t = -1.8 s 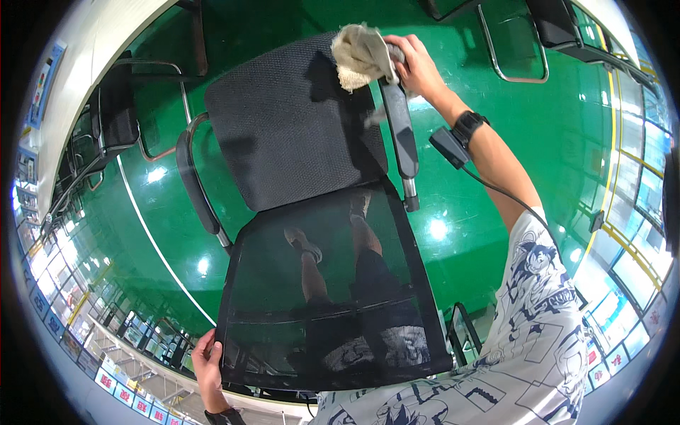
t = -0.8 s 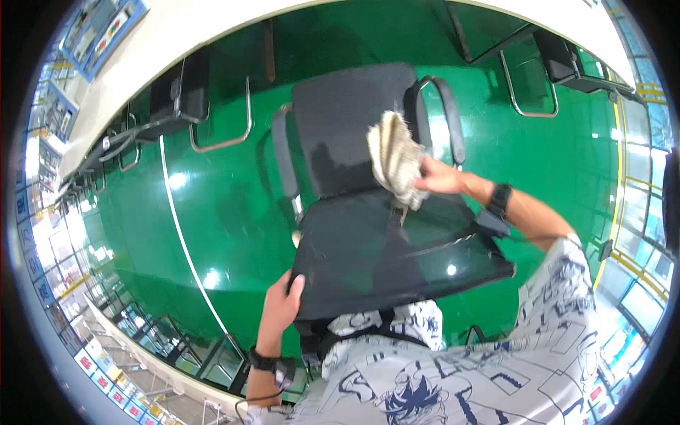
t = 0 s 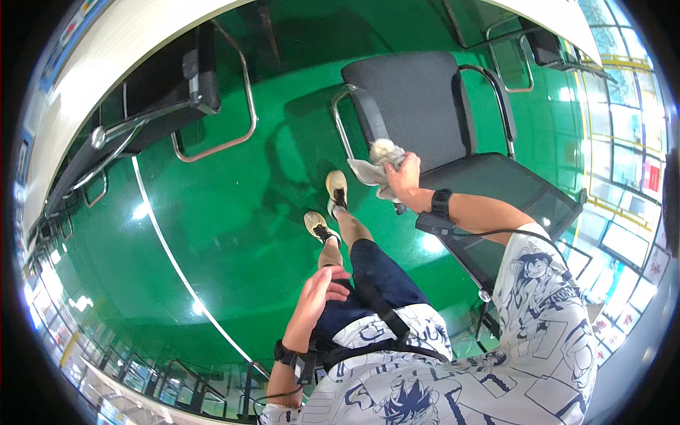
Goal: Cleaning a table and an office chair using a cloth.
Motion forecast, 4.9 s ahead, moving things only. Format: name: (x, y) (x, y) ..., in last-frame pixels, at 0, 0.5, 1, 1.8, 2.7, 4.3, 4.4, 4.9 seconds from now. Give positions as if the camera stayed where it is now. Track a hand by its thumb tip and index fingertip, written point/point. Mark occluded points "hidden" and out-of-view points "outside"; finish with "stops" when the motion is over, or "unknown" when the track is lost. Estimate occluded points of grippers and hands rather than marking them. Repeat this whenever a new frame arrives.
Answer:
beige cleaning cloth: (379, 166) (356, 100) (374, 149) (380, 173) (388, 131) (430, 157) (444, 154) (412, 187)
left hand: (329, 266)/(343, 267) (388, 174)/(377, 178) (381, 199)/(383, 185) (385, 192)/(389, 188) (356, 172)/(359, 179) (343, 138)/(348, 151) (345, 137)/(350, 151) (350, 139)/(351, 154)
right hand: (386, 158)/(402, 147) (355, 104)/(363, 86) (380, 170)/(386, 148) (404, 164)/(396, 162) (393, 151)/(402, 136) (431, 171)/(442, 161) (442, 167)/(454, 160) (413, 184)/(426, 193)

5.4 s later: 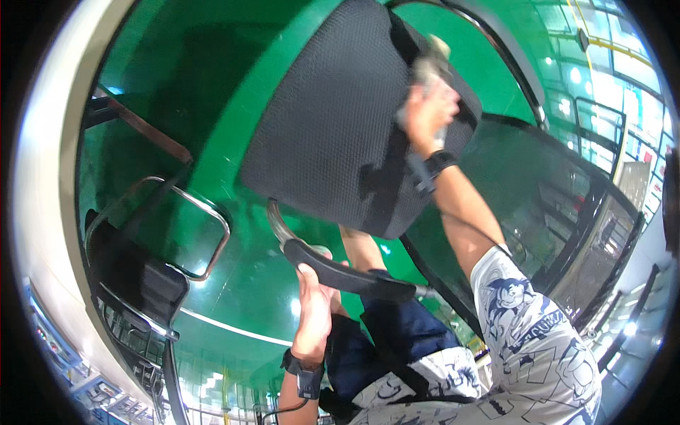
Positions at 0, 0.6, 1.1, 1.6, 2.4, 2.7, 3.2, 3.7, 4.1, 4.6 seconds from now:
beige cleaning cloth: (428, 76) (446, 111) (360, 72) (351, 206) (316, 173) (431, 200) (536, 147) (570, 248) (500, 147) (490, 257)
left hand: (298, 263)/(318, 252) (298, 258)/(316, 246) (297, 266)/(315, 254) (289, 268)/(315, 259) (285, 264)/(307, 252) (288, 253)/(312, 244) (287, 227)/(315, 224) (278, 225)/(303, 221) (286, 233)/(311, 227) (301, 249)/(316, 237)
right hand: (414, 93)/(433, 86) (437, 109)/(452, 105) (374, 91)/(369, 73) (354, 206)/(344, 205) (324, 188)/(312, 183) (449, 205)/(435, 198) (526, 159)/(527, 150) (567, 266)/(566, 251) (496, 151)/(494, 141) (487, 272)/(484, 257)

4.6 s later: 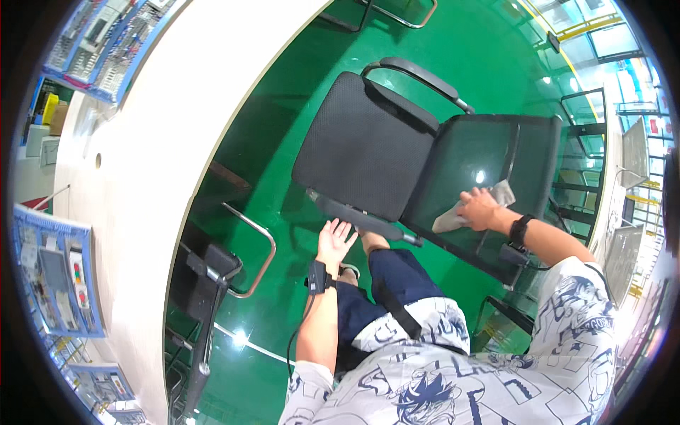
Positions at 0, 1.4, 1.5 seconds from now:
beige cleaning cloth: (467, 209) (512, 151) (512, 151)
left hand: (328, 219)/(339, 216) (427, 233)/(433, 230) (428, 232)/(434, 229)
right hand: (469, 221)/(463, 211) (498, 158)/(488, 154) (497, 158)/(487, 154)

